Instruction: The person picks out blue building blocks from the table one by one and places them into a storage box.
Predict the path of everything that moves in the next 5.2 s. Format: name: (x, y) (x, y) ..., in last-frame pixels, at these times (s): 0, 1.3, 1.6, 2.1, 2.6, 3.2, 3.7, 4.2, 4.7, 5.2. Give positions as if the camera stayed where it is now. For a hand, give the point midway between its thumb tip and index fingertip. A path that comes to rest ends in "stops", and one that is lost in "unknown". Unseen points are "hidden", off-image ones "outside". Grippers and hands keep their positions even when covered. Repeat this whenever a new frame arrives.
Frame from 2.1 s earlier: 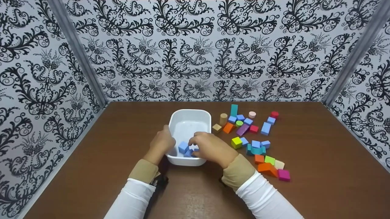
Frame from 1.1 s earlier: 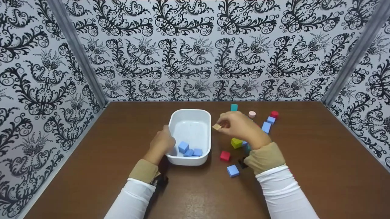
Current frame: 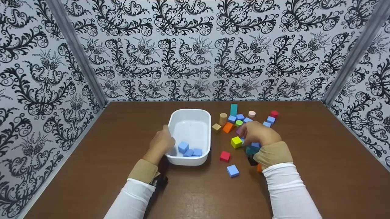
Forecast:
small blue cube block: (243, 140) (239, 134) (238, 133) (233, 132) (223, 133) (216, 133) (208, 132) (202, 135) (200, 139) (199, 143)
right hand: (242, 143) (240, 137) (239, 135) (232, 134) (223, 136) (215, 135) (206, 135) (201, 140) (198, 143) (198, 146)

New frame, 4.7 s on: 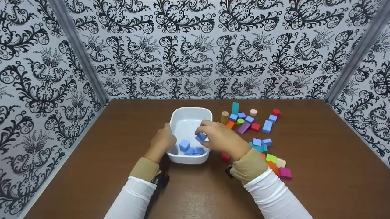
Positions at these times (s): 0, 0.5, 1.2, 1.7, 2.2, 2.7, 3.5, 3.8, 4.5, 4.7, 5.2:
small blue cube block: (201, 137) (201, 141) (201, 142) (201, 143) (201, 149) stops
flat blue square block: (234, 170) (234, 170) (234, 170) (234, 170) (234, 170) (234, 170) (234, 170) (234, 170) (230, 171) (228, 171) (223, 169)
right hand: (200, 141) (200, 145) (200, 147) (200, 146) (200, 146) (201, 142) (223, 150) (234, 168) (233, 175) (231, 175) (222, 173)

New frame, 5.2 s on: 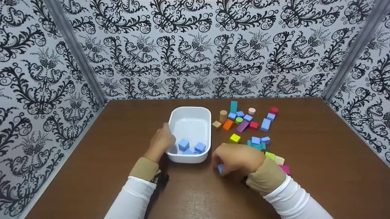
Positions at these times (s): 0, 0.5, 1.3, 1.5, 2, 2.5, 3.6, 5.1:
flat blue square block: (222, 168) (217, 145) (196, 129) (195, 132) (194, 134) (193, 135) (193, 134) (192, 139)
right hand: (221, 172) (216, 148) (194, 132) (194, 134) (192, 136) (192, 137) (192, 135) (241, 109)

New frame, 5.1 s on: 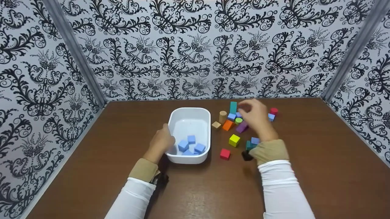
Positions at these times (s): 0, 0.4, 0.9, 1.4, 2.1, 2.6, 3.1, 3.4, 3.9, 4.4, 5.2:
long blue rectangular block: (265, 125) (265, 125) (265, 125) (265, 125) (265, 125) (263, 121) (253, 115) (239, 117) (216, 125) (205, 133) (198, 140)
right hand: (240, 109) (270, 112) (264, 128) (261, 130) (262, 130) (259, 124) (247, 119) (234, 121) (212, 129) (201, 138) (194, 146)

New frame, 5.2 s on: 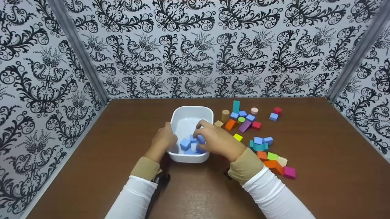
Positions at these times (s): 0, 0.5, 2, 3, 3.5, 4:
right hand: (197, 145) (197, 146) (210, 132) (233, 127) (234, 132) (237, 131)

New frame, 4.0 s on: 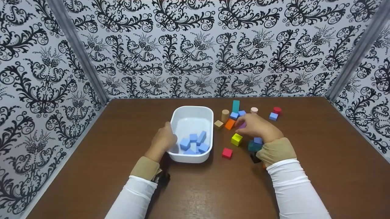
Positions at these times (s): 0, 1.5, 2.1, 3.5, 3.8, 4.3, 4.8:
small blue block: hidden hidden (263, 125) (204, 130) (203, 133) stops
right hand: (237, 131) (269, 144) (263, 127) (201, 134) (200, 136) stops

